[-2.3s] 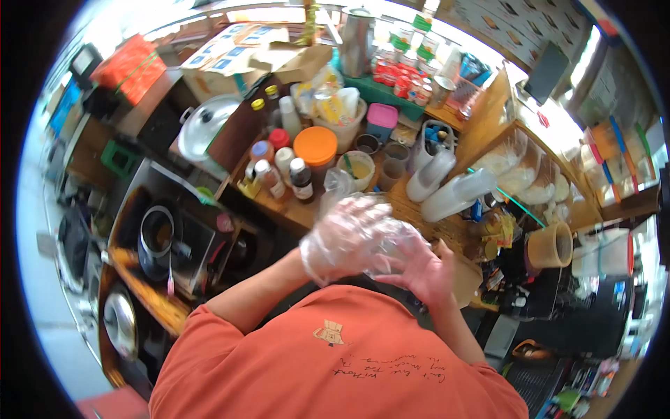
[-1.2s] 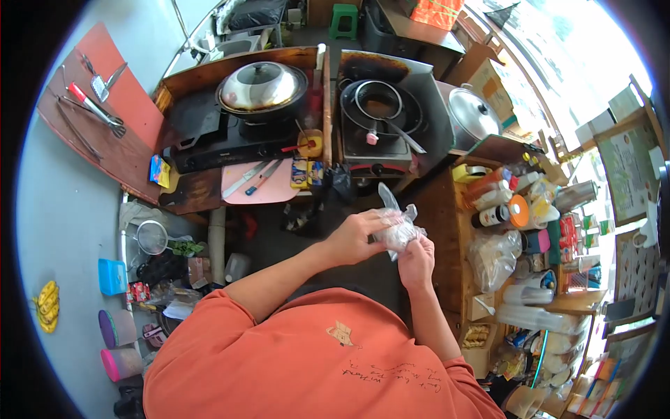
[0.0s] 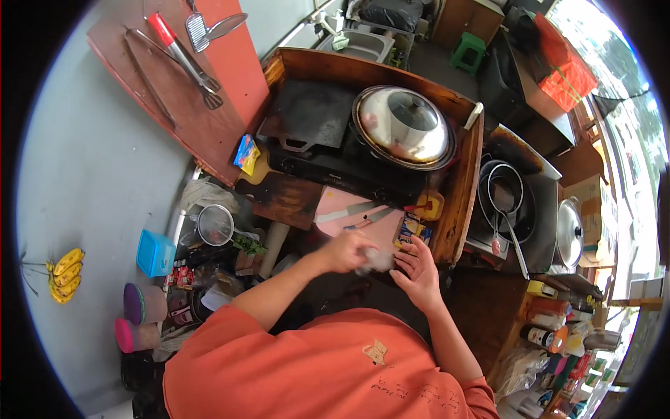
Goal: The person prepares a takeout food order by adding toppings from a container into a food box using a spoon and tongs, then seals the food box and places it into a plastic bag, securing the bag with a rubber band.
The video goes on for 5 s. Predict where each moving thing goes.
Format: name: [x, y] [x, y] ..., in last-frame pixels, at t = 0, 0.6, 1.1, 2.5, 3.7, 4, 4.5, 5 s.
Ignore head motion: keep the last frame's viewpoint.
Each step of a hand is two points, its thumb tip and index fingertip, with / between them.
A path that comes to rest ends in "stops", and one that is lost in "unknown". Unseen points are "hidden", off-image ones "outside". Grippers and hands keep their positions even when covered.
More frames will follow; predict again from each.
larger clear plastic glove wad: [377, 260] [256, 159] [261, 168] [430, 278] [504, 335] [465, 260] [437, 188] hidden
smaller clear plastic glove wad: hidden hidden hidden hidden [453, 176] [405, 206] [264, 201] [259, 161]
left hand: [367, 259]/[376, 248] [261, 167]/[262, 159] [261, 180]/[258, 154] [410, 285]/[421, 273] [447, 189]/[447, 183] [394, 226]/[400, 215] [267, 207]/[252, 200] [258, 169]/[247, 161]
right hand: [395, 271]/[412, 239] [438, 322]/[438, 309] [438, 380]/[442, 375] [451, 307]/[466, 283] [502, 344]/[511, 330] [469, 272]/[473, 258] [442, 195]/[443, 199] [415, 223]/[416, 205]

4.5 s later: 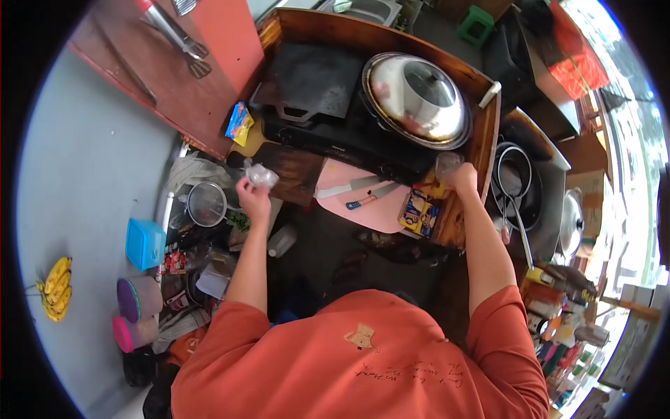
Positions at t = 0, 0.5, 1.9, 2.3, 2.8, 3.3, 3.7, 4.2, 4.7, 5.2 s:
smaller clear plastic glove wad: [260, 176] [253, 132] hidden hidden hidden hidden hidden hidden hidden hidden
clear plastic bag with food: [514, 355] [514, 355] [514, 355] [513, 360] [514, 356] [532, 378] stops
clear tub of chocolate sprinkles: hidden hidden [541, 328] [541, 328] [541, 328] [541, 328] [541, 328] [546, 331] [565, 362] [534, 417]
round orange lid: [552, 328] [552, 328] [552, 328] [552, 328] [552, 328] [552, 328] [552, 329] [554, 330] [576, 358] [551, 416]
left hand: [263, 183]/[247, 176] [252, 141]/[240, 132] [439, 329]/[442, 319] [512, 359]/[515, 342] [511, 351]/[509, 343] [537, 367]/[542, 350] [540, 339]/[561, 324] [546, 339]/[563, 326] [566, 363]/[585, 359] [542, 413]/outside
right hand: [453, 175]/[454, 179] [433, 211]/[433, 189] [385, 409]/[377, 406] [472, 403]/[481, 402] [477, 385]/[500, 378] [491, 391]/[506, 387] [513, 391]/[515, 391] [523, 386]/[522, 384] [534, 380]/[532, 376] outside/[554, 404]

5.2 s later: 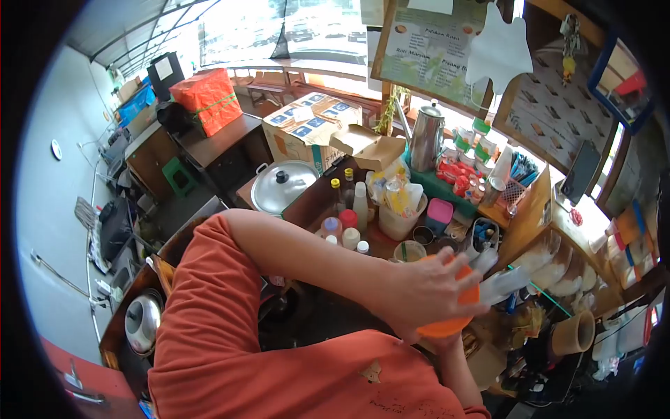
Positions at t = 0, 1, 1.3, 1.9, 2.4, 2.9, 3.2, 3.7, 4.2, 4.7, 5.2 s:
clear tub of chocolate sprinkles: [440, 332] [450, 369] [452, 378] [462, 368] [471, 362] [468, 363] [462, 352] [461, 367] [477, 365] [479, 372] [484, 375]
round orange lid: [448, 302] [439, 360] [440, 368] [459, 345] [467, 331] [460, 334] [482, 311] [476, 329] [495, 345] stops
pink plastic spoon: hidden hidden hidden hidden hidden hidden hidden [461, 371] [476, 367] [479, 369] [495, 367]
left hand: [419, 330]/[483, 303] [423, 390]/[470, 380] [428, 398]/[476, 388] [454, 381]/[502, 340] [481, 371]/[503, 319] [472, 373]/[503, 318] [492, 349]/[509, 297] [492, 323]/[489, 336] [484, 374]/[478, 367] [486, 377]/[483, 372] [505, 376]/[508, 370]
right hand: [473, 302]/[456, 264] [468, 351]/[449, 344] [469, 361]/[451, 354] [477, 354]/[459, 347] [484, 359]/[468, 346] [483, 361]/[468, 346] [485, 361]/[472, 344] [488, 369]/[476, 353] [503, 374]/[490, 357] [503, 379]/[490, 365] [507, 385]/[495, 371]

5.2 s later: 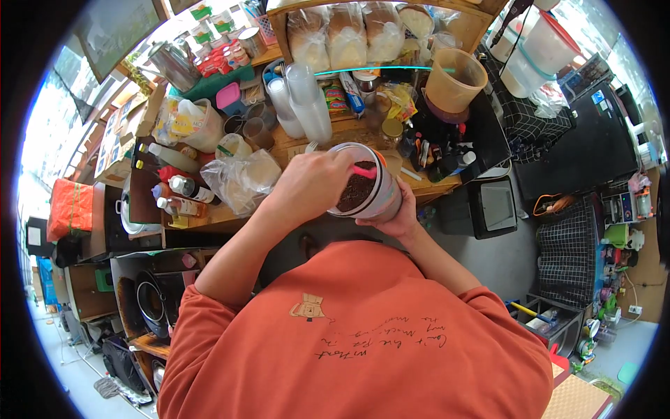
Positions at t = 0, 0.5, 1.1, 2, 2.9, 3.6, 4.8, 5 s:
clear tub of chocolate sprinkles: [365, 186] [365, 180] [374, 168] [424, 175] [417, 178] stops
pink plastic spoon: [361, 171] [350, 181] [327, 141] [330, 176] [322, 166] [329, 186] [319, 191] [319, 195]
left hand: [342, 174]/[341, 165] [342, 169]/[343, 169] [307, 133]/[309, 139] [317, 172]/[316, 173] [312, 163]/[310, 164] [318, 183]/[316, 183] [312, 191]/[309, 192] [311, 195]/[308, 195]
right hand: [400, 178]/[368, 174] [399, 173]/[370, 171] [412, 167]/[382, 163] [450, 181]/[422, 168] [443, 184]/[416, 172] [450, 190]/[415, 178] [442, 186]/[416, 177] [441, 186]/[415, 176]

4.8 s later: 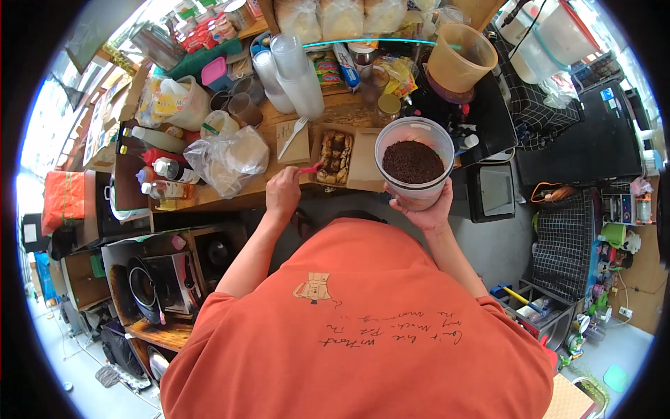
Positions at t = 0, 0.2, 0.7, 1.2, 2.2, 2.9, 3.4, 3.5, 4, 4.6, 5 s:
clear tub of chocolate sprinkles: [415, 161] [412, 162] [410, 163] [406, 163] [403, 161] [392, 152] [413, 152] stops
pink plastic spoon: [309, 170] [309, 174] [307, 178] [313, 174] [306, 145] [324, 133] [304, 179] [304, 178] [309, 178] [310, 173] [322, 140]
left hand: [300, 172]/[297, 172] [298, 175]/[296, 176] [300, 179]/[296, 179] [312, 171]/[307, 174] [290, 151]/[291, 152] [297, 135]/[300, 137] [292, 177]/[290, 177] [294, 176]/[291, 176] [302, 174]/[300, 175] [300, 172]/[297, 173] [318, 143]/[314, 146]
right hand: [442, 172]/[414, 160] [440, 171]/[412, 159] [439, 173]/[410, 161] [436, 171]/[409, 159] [437, 167]/[405, 156] [430, 157]/[400, 148] [444, 163]/[410, 153] stops

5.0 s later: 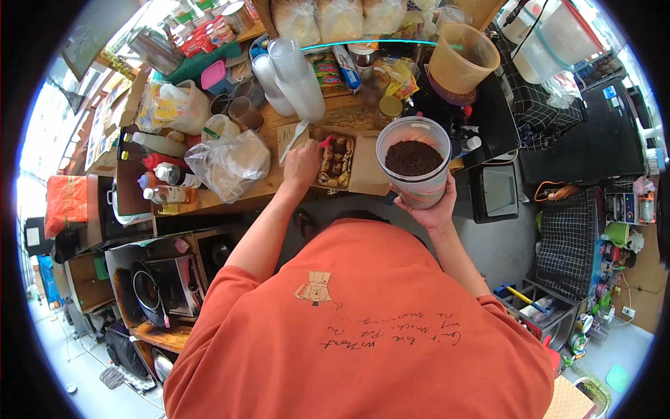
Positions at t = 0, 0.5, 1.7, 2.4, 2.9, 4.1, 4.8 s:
clear tub of chocolate sprinkles: [415, 159] [415, 159] [248, 155] [258, 150] [261, 150] [223, 152] [169, 154]
round orange lid: hidden hidden [163, 147] [189, 133] [184, 141] [144, 159] [125, 144]
pink plastic spoon: [323, 144] [307, 122] [246, 160] hidden hidden hidden hidden
left hand: [319, 147]/[315, 150] [294, 130]/[292, 126] [163, 171]/[166, 111] [208, 152]/[187, 98] [205, 182]/[192, 108] [154, 201]/[153, 134] [134, 171]/[126, 111]
right hand: [447, 171]/[415, 159] [447, 170]/[418, 157] [279, 139]/[246, 148] [278, 130]/[249, 131] [282, 133]/[253, 134] [236, 128]/[207, 132] [209, 130]/[188, 129]

